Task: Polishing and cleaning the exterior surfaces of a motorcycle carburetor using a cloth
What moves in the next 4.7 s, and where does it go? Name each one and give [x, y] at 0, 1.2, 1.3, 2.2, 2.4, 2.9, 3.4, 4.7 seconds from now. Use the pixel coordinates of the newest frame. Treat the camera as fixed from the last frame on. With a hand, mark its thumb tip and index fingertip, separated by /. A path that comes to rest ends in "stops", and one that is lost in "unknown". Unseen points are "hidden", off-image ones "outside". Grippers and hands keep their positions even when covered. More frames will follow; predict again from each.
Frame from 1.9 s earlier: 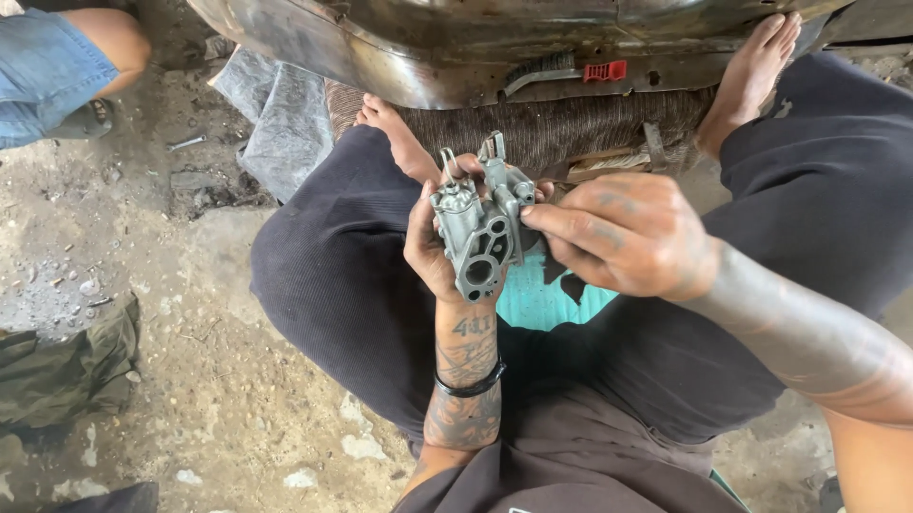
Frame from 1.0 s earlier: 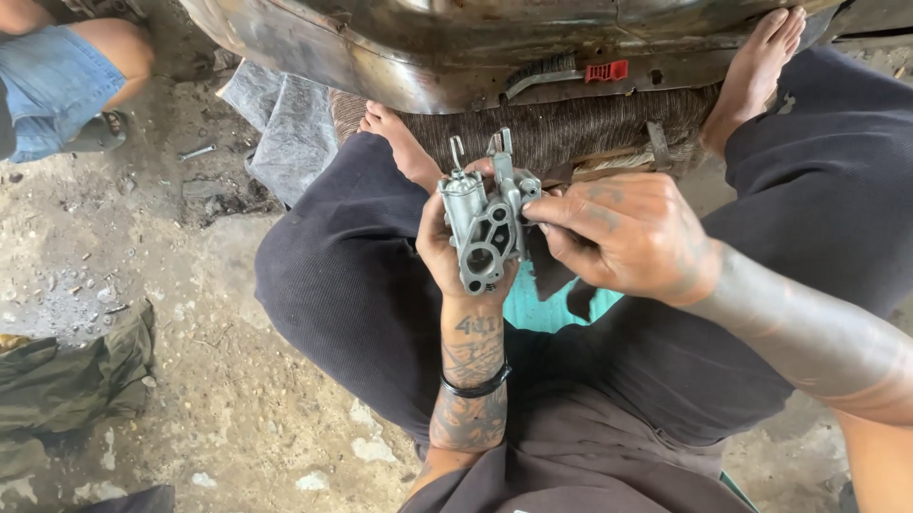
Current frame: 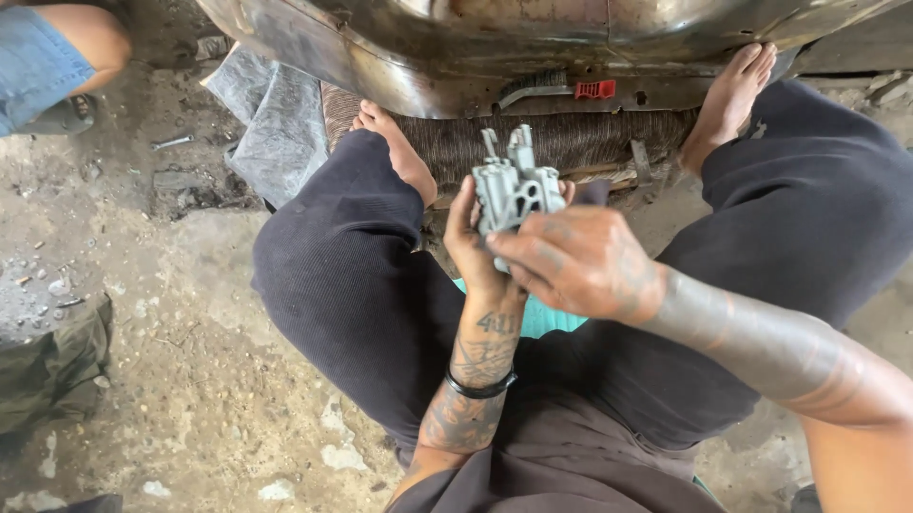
silver metal carburetor: [516, 197] [500, 239] [515, 220] [454, 203] [440, 204] [465, 218] [450, 224] [441, 220]
dark purple cloth: [588, 197] [639, 209] [664, 183] [478, 217] [470, 257] [520, 235] [516, 277] [574, 328]
left hand: [462, 179]/[499, 172] [469, 228]/[466, 185] [536, 227]/[483, 187] [410, 197]/[434, 160] [399, 198]/[409, 153] [403, 211]/[434, 186] [420, 236]/[417, 209] [377, 227]/[379, 191]
right hand: [513, 252]/[499, 240] [635, 167]/[640, 147] [664, 140]/[679, 122] [487, 263]/[467, 235] [491, 284]/[460, 285] [523, 265]/[512, 255] [540, 264]/[494, 265] [531, 297]/[490, 276]

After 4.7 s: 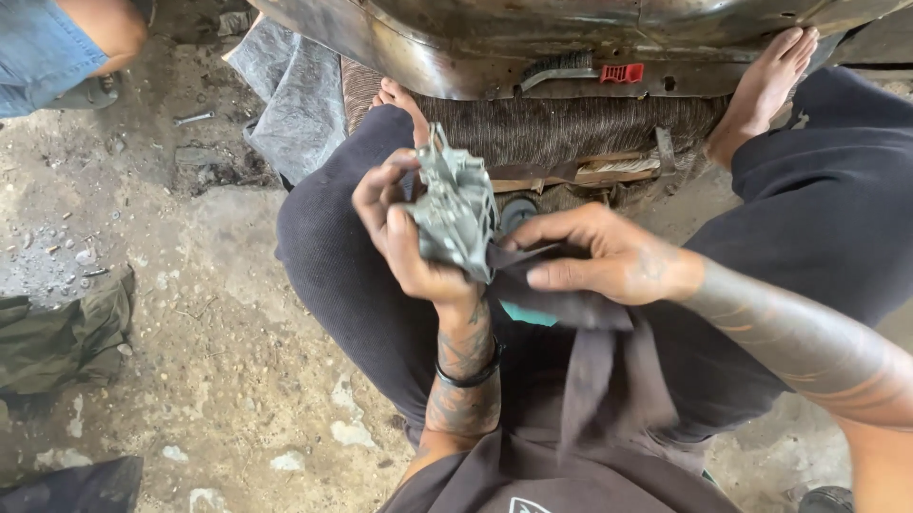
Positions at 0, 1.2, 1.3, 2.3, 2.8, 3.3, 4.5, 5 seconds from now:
silver metal carburetor: [455, 208] [467, 227] [472, 228] [450, 204] [458, 203] [462, 206] [498, 166] [483, 157]
dark purple cloth: [585, 321] [535, 238] [527, 245] [486, 258] [538, 223] [495, 234] [477, 236] [474, 229]
left hand: [391, 212]/[395, 177] [408, 221]/[426, 182] [410, 222]/[426, 186] [395, 193]/[427, 164] [403, 193]/[440, 162] [417, 176]/[425, 164] [471, 176]/[498, 164] [454, 175]/[480, 147]
right hand: [543, 288]/[502, 267] [537, 272]/[524, 260] [518, 289]/[494, 269] [505, 299]/[473, 288] [550, 226]/[559, 203] [508, 265]/[492, 260] [500, 321]/[469, 245] [521, 317]/[485, 215]

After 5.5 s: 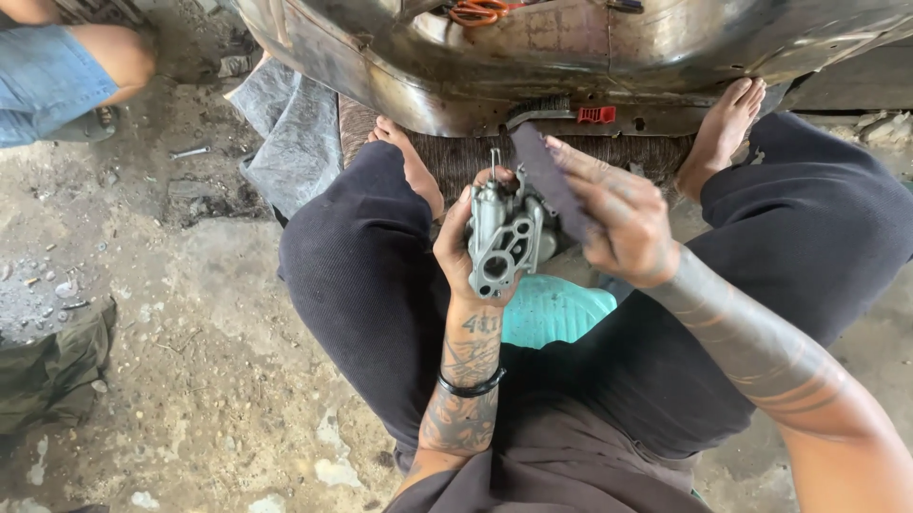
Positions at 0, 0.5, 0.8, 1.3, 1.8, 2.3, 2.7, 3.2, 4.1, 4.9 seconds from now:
silver metal carburetor: [502, 239] [513, 248] [508, 239] [528, 275] [532, 262] [519, 251] [522, 254] [528, 261] [545, 265] [560, 278]
dark purple cloth: [551, 182] [544, 172] [560, 152] [589, 225] [610, 210] [584, 246] [595, 261] [626, 214] [649, 243] [615, 251]
left hand: [464, 193]/[502, 180] [475, 203]/[507, 187] [471, 201]/[515, 179] [505, 228]/[533, 200] [503, 199]/[557, 199] [485, 204]/[511, 190] [490, 207]/[531, 192] [498, 236]/[507, 187] [555, 298]/[522, 226] [587, 292]/[567, 220]
right hand: [576, 194]/[559, 177] [588, 194]/[536, 185] [615, 176]/[568, 140] [591, 245]/[572, 222] [582, 232]/[599, 218] [572, 235]/[556, 224] [589, 278]/[584, 234] [620, 233]/[628, 212] [645, 267]/[636, 254] [623, 272]/[593, 228]

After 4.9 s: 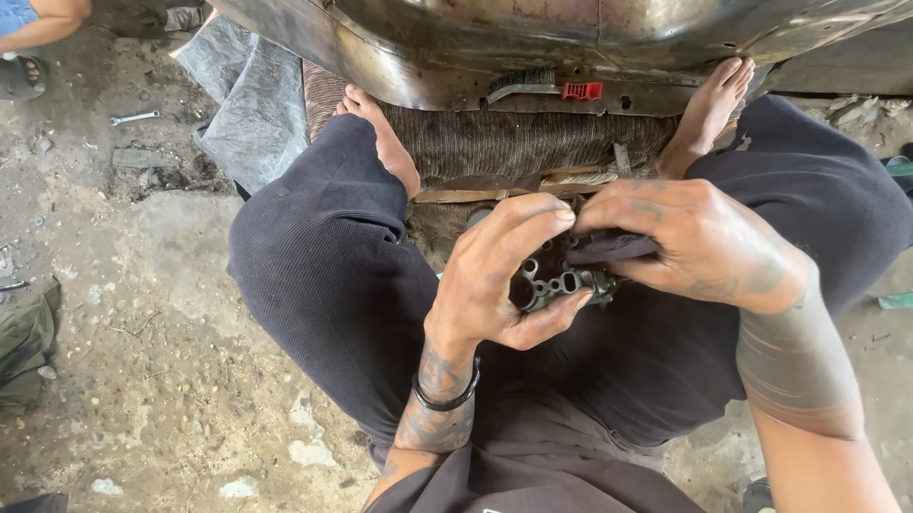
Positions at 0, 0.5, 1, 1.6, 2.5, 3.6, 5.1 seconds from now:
silver metal carburetor: [553, 279] [558, 267] [564, 276] [560, 270] [553, 212] [522, 208] [538, 218]
dark purple cloth: [611, 248] [602, 243] [589, 243] [611, 263] [623, 229] [742, 159] [635, 189]
left hand: [581, 292]/[565, 217] [583, 286]/[568, 203] [589, 283]/[574, 208] [594, 298]/[563, 202] [553, 224]/[534, 166] [471, 202]/[489, 159] [558, 252]/[509, 182]
right hand: [617, 269]/[588, 223] [631, 264]/[583, 219] [626, 259]/[587, 213] [626, 273]/[620, 238] [627, 238]/[607, 196] [768, 108]/[830, 74] [589, 208]/[593, 170]

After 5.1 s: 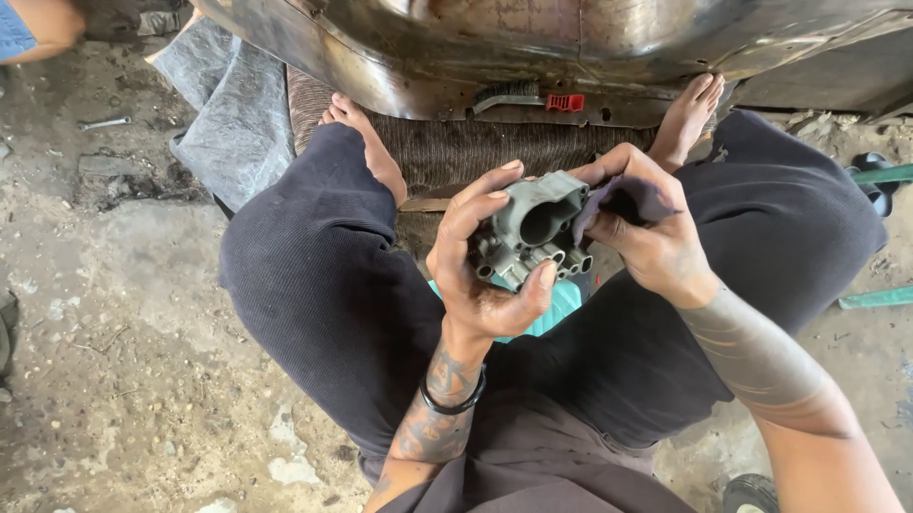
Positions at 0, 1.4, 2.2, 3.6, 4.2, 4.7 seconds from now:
silver metal carburetor: [534, 231] [526, 238] [500, 215] [524, 228] [515, 221] [523, 227]
dark purple cloth: [622, 202] [662, 208] [688, 178] [609, 221] [620, 217] [617, 243]
left hand: [553, 264]/[505, 195] [503, 262]/[463, 186] [462, 232]/[444, 175] [519, 251]/[462, 193] [480, 234]/[460, 172] [494, 250]/[456, 182]
right hand: [579, 220]/[582, 184] [669, 227]/[687, 183] [688, 168]/[696, 146] [587, 210]/[591, 178] [617, 187]/[615, 154] [596, 229]/[619, 195]

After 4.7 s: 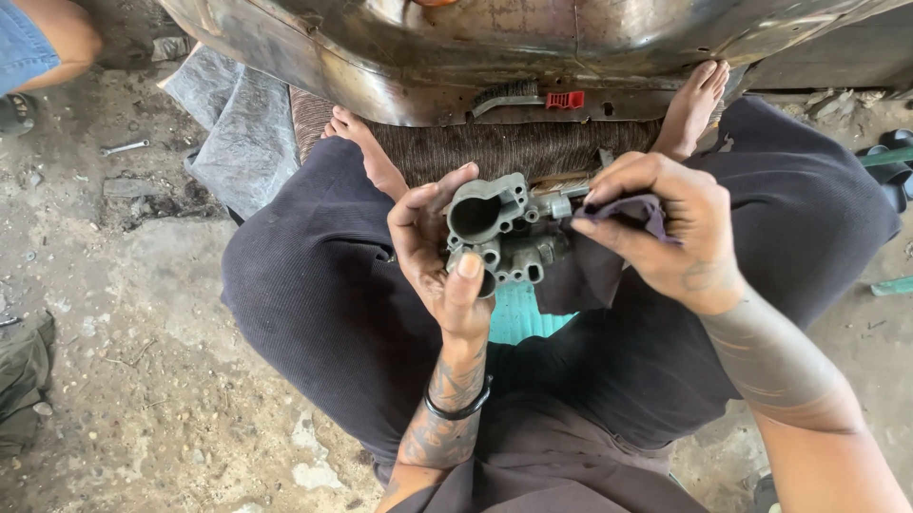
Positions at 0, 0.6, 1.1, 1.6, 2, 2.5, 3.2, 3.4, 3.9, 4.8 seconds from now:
silver metal carburetor: [502, 232] [524, 239] [491, 228] [519, 238] [517, 227] [499, 222] [498, 214] [506, 213] [519, 220] [544, 233]
dark purple cloth: [602, 242] [619, 203] [620, 213] [604, 210] [612, 200] [604, 216] [632, 190] [606, 214] [618, 232] [645, 225]
left hand: [474, 257]/[434, 191] [523, 267]/[453, 214] [464, 260]/[420, 196] [514, 274]/[438, 224] [497, 257]/[442, 201] [459, 240]/[434, 186] [435, 218]/[456, 172] [444, 205]/[480, 170] [457, 208]/[493, 177] [536, 259]/[550, 178]
right hand: [582, 228]/[601, 194] [602, 195]/[585, 171] [617, 192]/[639, 166] [575, 207]/[570, 205] [592, 191]/[589, 216] [573, 204]/[583, 204] [617, 171]/[605, 162] [601, 211]/[605, 184] [601, 213]/[612, 202] [614, 217]/[615, 198]

